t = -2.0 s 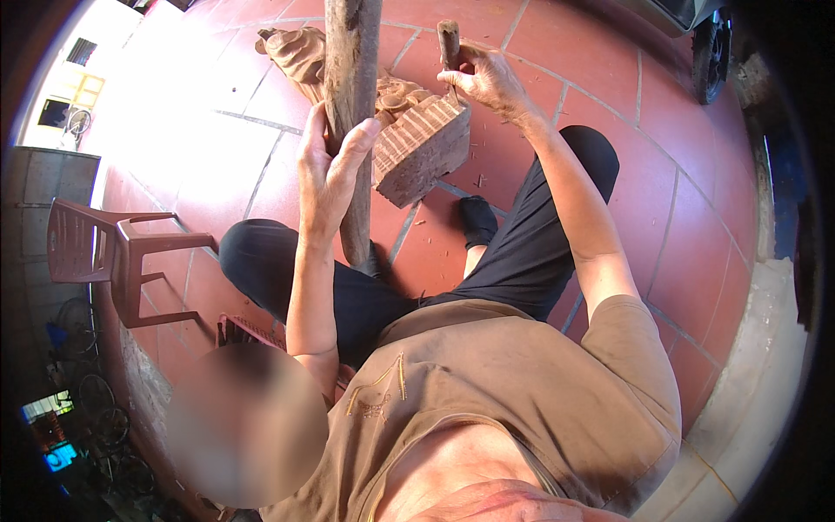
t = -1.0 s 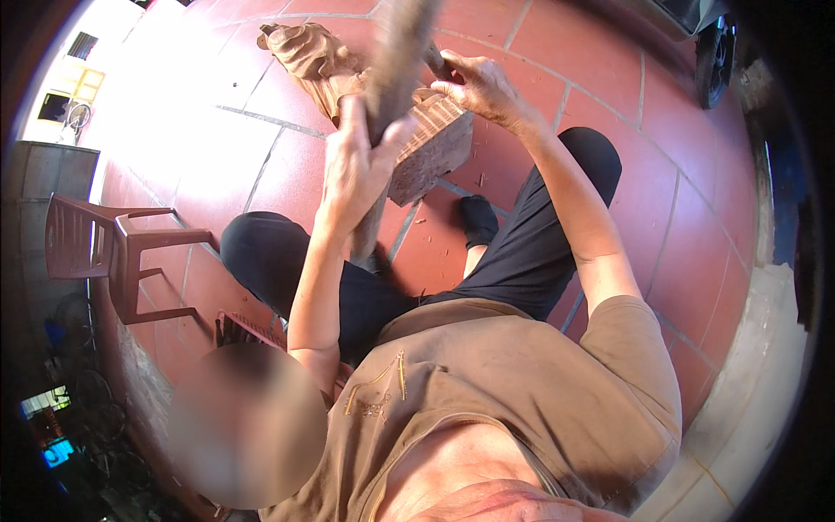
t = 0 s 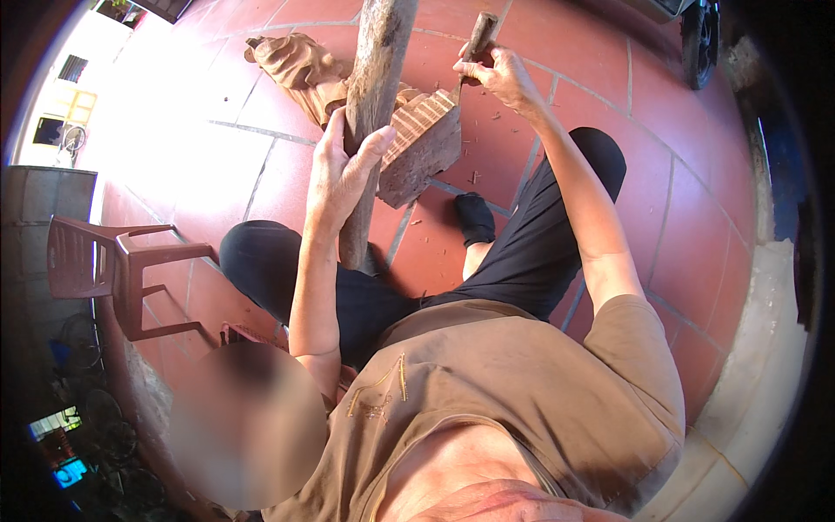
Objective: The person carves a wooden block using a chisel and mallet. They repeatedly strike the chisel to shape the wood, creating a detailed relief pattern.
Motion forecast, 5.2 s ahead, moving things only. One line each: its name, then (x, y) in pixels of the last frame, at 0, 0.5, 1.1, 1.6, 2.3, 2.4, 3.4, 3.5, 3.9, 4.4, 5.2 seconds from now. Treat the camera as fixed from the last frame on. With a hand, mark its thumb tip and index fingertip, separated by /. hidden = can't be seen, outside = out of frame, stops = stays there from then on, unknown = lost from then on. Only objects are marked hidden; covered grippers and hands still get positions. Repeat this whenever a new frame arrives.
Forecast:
long wooden mallet stick: (370, 115) (382, 109) (385, 98) (374, 73) (353, 51) (352, 65) (325, 32) (334, 32) (341, 42) (319, 29) (314, 159)
wooden-handled chisel: (475, 50) (470, 48) (468, 49) (458, 48) (452, 49) (450, 51) (450, 44) (452, 44) (450, 45) (444, 44) (440, 51)
left hand: (392, 128)/(373, 120) (402, 125)/(380, 115) (408, 107)/(383, 90) (420, 60)/(391, 50) (417, 18)/outside (410, 42)/(390, 30) outside outside outside outside (314, 137)/(326, 145)
right hand: (456, 67)/(460, 60) (452, 65)/(458, 60) (451, 65)/(458, 61) (446, 67)/(454, 62) (441, 67)/(450, 61) (441, 68)/(451, 63) (436, 57)/(446, 53) (437, 58)/(447, 53) (436, 59)/(445, 53) (432, 60)/(442, 54) (426, 66)/(434, 60)

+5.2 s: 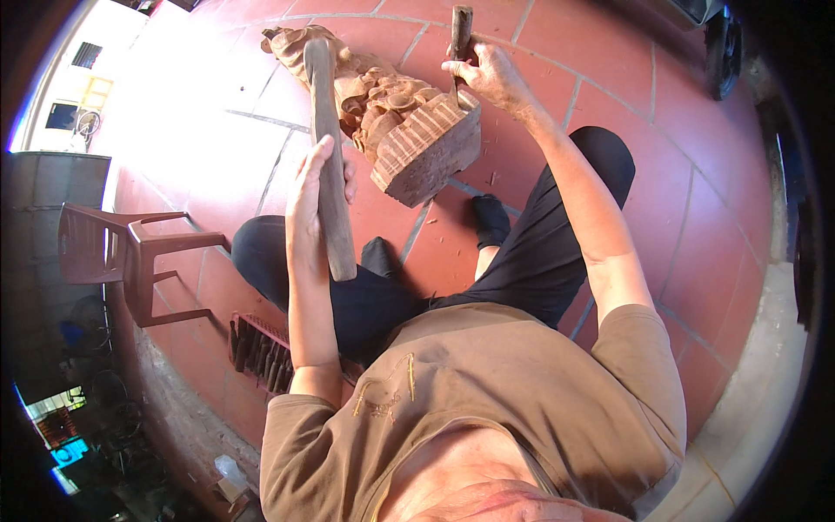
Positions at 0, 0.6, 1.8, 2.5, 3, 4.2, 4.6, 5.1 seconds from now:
long wooden mallet stick: (327, 159) (291, 194) (314, 195) (313, 197) (314, 187) (346, 161) (346, 166) (376, 151)
wooden-handled chisel: (459, 50) (497, 33) (473, 55) (455, 53) (440, 60) (433, 65) (441, 64) (435, 76)
left hand: (328, 137)/(340, 145) (284, 176)/(303, 172) (310, 174)/(327, 175) (311, 176)/(327, 174) (324, 179)/(328, 176) (366, 186)/(345, 168) (370, 196)/(352, 175) (399, 173)/(371, 159)
right hand: (445, 65)/(453, 59) (475, 50)/(491, 44) (456, 66)/(463, 61) (436, 70)/(444, 62) (429, 82)/(434, 63) (426, 87)/(431, 66) (430, 84)/(437, 72) (426, 97)/(425, 65)

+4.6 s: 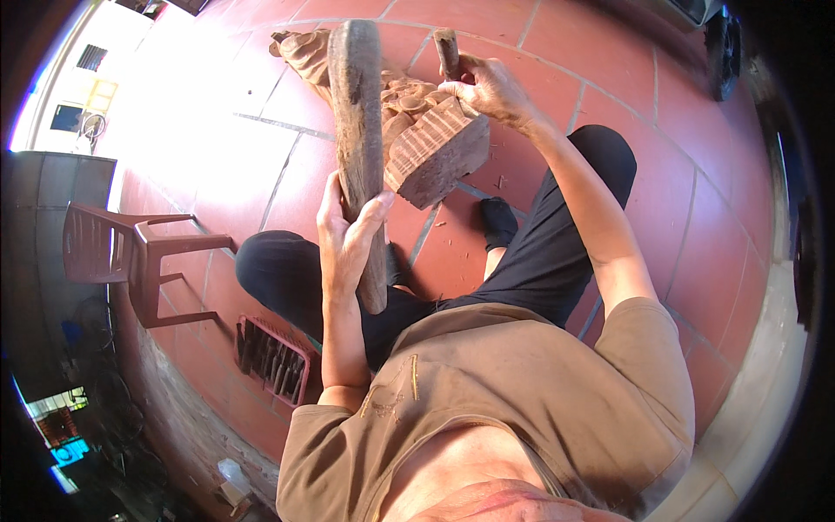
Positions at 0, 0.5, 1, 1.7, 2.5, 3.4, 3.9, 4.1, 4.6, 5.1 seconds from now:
long wooden mallet stick: (361, 164) (391, 150) (395, 154) (392, 149) (412, 200) stops
wooden-handled chisel: (451, 68) (446, 79) (458, 66) (475, 70) (473, 76) (468, 72) (469, 73) (469, 73) stops
left hand: (385, 194)/(367, 174) (413, 172)/(385, 159) (418, 174)/(390, 158) (422, 185)/(385, 156) (425, 203)/(425, 204) (432, 205)/(435, 198) stops
right hand: (441, 87)/(448, 76) (437, 100)/(436, 68) (448, 86)/(454, 66) (461, 89)/(466, 80) (464, 90)/(465, 80) (462, 89)/(464, 78) (462, 89)/(462, 79) (462, 90)/(463, 79) stops

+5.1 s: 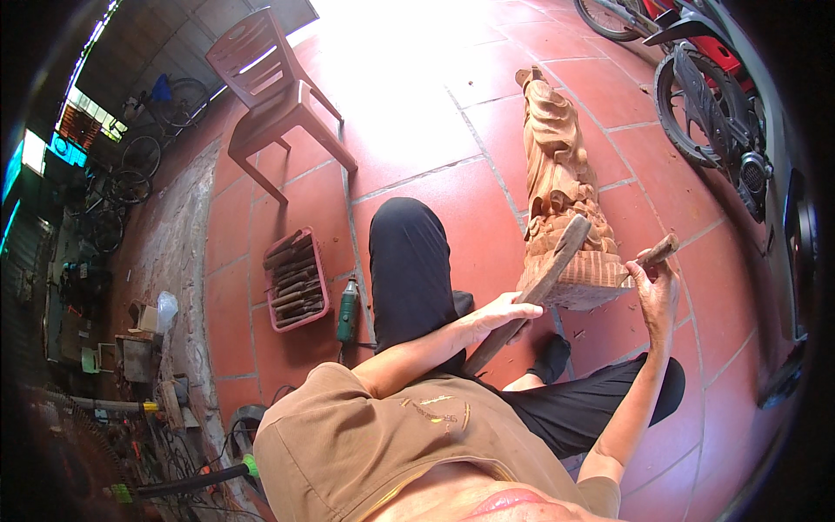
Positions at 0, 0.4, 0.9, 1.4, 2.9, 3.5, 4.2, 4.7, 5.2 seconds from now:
long wooden mallet stick: (535, 292) (534, 293) (534, 293) (534, 294) (527, 292) (526, 293) (550, 285) (571, 266) (570, 252)
wooden-handled chisel: (648, 260) (648, 260) (649, 260) (650, 259) (659, 255) (652, 253) (638, 252) (628, 249) (634, 245)
left hand: (539, 311)/(541, 308) (539, 310)/(541, 308) (539, 310)/(541, 308) (540, 311)/(541, 309) (532, 309)/(534, 306) (534, 306)/(535, 306) (549, 316)/(551, 296) (566, 303)/(561, 275) (568, 290)/(562, 263)
right hand: (630, 266)/(640, 259) (631, 265)/(641, 258) (633, 264)/(642, 259) (634, 264)/(643, 260) (642, 257)/(646, 257) (635, 259)/(641, 258) (621, 261)/(635, 247) (615, 260)/(630, 248) (621, 254)/(633, 243)

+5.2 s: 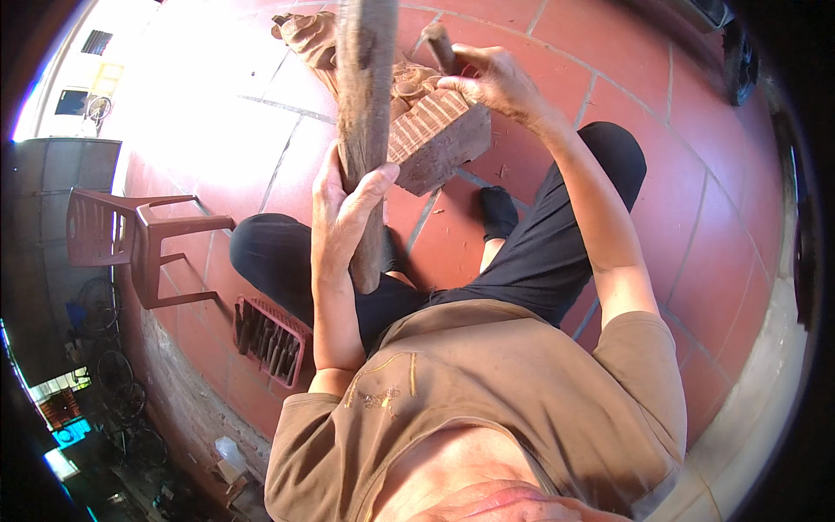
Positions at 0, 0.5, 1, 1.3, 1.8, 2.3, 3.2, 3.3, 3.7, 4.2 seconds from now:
long wooden mallet stick: (364, 133) (371, 157) (384, 188) (385, 192) (385, 190) (384, 190) (316, 107) (289, 97) (331, 109) (328, 93)
wooden-handled chisel: (447, 63) (463, 55) (458, 57) (457, 55) (457, 54) (453, 52) (439, 59) (437, 59) (447, 55) (431, 58)
left hand: (391, 165)/(375, 147) (396, 179)/(381, 162) (402, 190)/(396, 189) (404, 195)/(398, 192) (404, 195)/(399, 194) (404, 195)/(397, 193) (344, 115)/(326, 101) (324, 100)/(307, 80) (359, 125)/(337, 114) (358, 83)/(334, 72)
right hand: (441, 82)/(446, 62) (451, 78)/(459, 61) (447, 81)/(455, 62) (447, 77)/(454, 60) (444, 76)/(453, 62) (443, 74)/(451, 58) (433, 82)/(439, 53) (433, 82)/(437, 52) (439, 75)/(443, 55) (426, 81)/(428, 48)

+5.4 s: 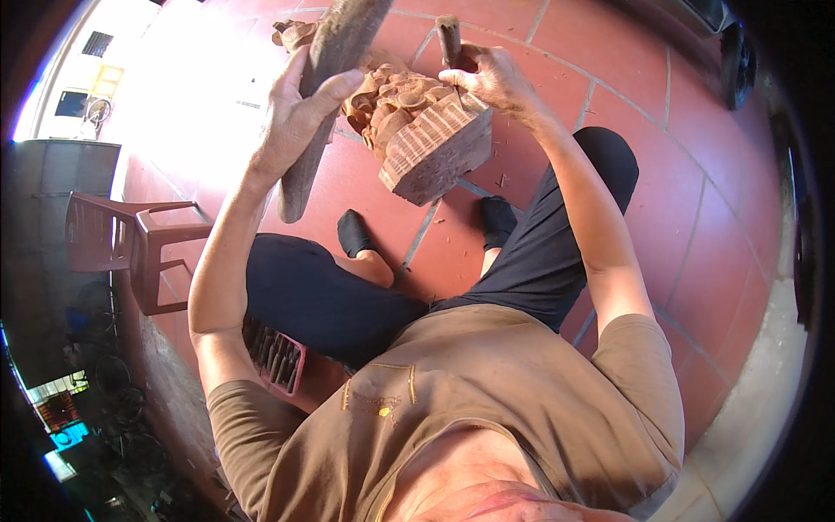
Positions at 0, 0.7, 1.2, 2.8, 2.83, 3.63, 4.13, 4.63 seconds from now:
long wooden mallet stick: (324, 85) (349, 93) (344, 89) (311, 112) (308, 110) (254, 108) (287, 105) (300, 102)
left hand: (360, 72)/(342, 53) (382, 96)/(366, 75) (384, 84)/(361, 66) (341, 88)/(331, 68) (337, 84)/(328, 61) (265, 65)/(262, 58) (317, 80)/(304, 58) (337, 89)/(311, 52)

